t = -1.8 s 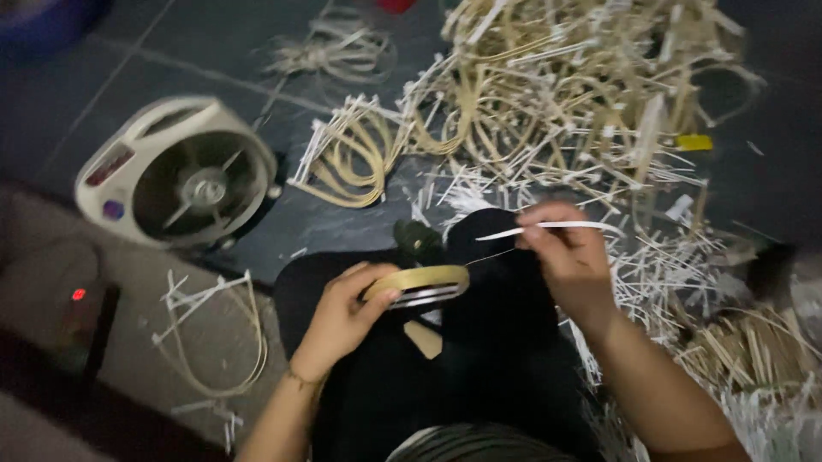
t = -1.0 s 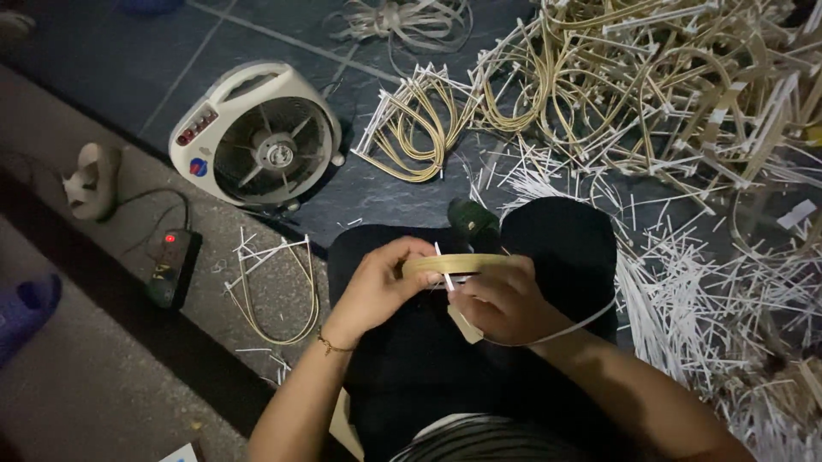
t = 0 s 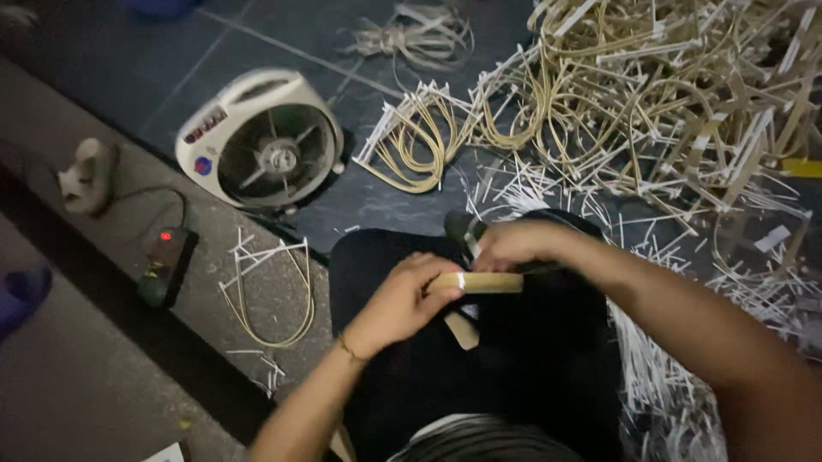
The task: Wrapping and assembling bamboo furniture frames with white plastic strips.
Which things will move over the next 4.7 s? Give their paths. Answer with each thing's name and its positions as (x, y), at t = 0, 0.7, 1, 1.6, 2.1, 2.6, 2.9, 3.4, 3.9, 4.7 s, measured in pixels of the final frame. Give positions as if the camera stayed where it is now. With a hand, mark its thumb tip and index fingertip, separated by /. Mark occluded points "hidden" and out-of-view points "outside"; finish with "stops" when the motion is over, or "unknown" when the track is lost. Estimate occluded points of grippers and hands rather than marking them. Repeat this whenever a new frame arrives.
bundle of U-shaped bamboo frames: (470, 282) (465, 293) (465, 291) (465, 294) (470, 303) (464, 302) stops
long white plastic strip: (471, 250) (459, 281) (456, 303) (472, 378) (449, 301) (469, 279) (511, 369) (512, 237) (495, 368) (469, 331)
left hand: (458, 294)/(457, 276) (456, 297)/(461, 300) (452, 288)/(455, 297) (463, 300)/(464, 300) (455, 325)/(460, 293) (458, 317)/(464, 298) (461, 325)/(464, 303) (457, 327)/(469, 299) (462, 326)/(465, 304) (461, 319)/(466, 297)
right hand: (483, 262)/(488, 263) (486, 297)/(482, 290) (480, 308)/(475, 289) (475, 334)/(475, 327) (463, 262)/(470, 268) (477, 346)/(482, 344) (483, 339)/(484, 343) (506, 198)/(513, 215) (480, 348)/(478, 338) (476, 358)/(475, 348)

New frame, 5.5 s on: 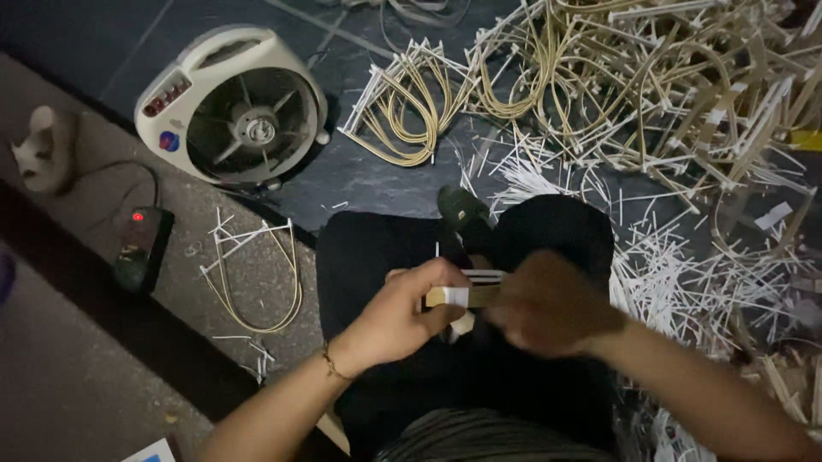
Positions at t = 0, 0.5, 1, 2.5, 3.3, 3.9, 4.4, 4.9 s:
long white plastic strip: (457, 298) (490, 358) (405, 229) (502, 229) (468, 295) (492, 288) (485, 284) (478, 267)
left hand: (459, 312)/(463, 288) (459, 313)/(462, 291) (439, 302)/(437, 276) (466, 314)/(472, 277) (464, 314)/(477, 287) (479, 311)/(460, 280) stops
right hand: (506, 319)/(508, 308) (481, 349)/(483, 340) (410, 245)/(422, 248) (478, 261)/(477, 268) (500, 293)/(486, 291) (483, 282)/(472, 257) (468, 280)/(473, 269) (468, 291)/(474, 276)

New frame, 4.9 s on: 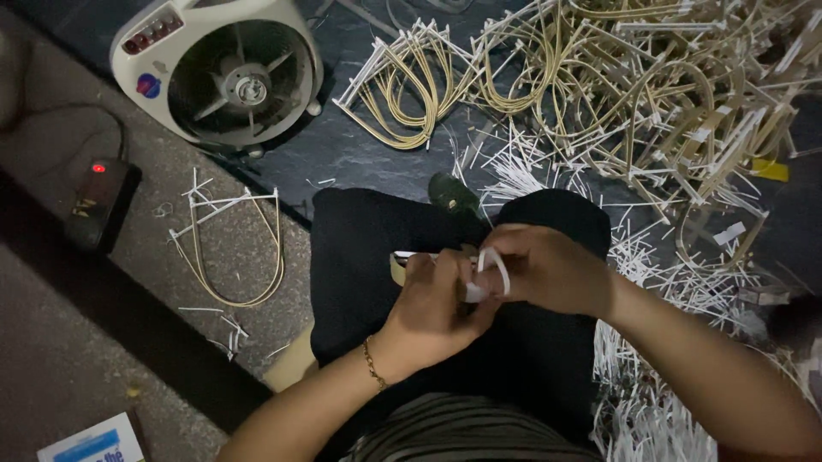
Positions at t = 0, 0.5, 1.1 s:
long white plastic strip: (492, 267) (476, 248) (471, 304)
left hand: (493, 310)/(470, 275) (484, 286)/(464, 252) (474, 260)/(458, 240)
right hand: (480, 290)/(486, 276) (497, 278)/(493, 263) (526, 328)/(529, 311)

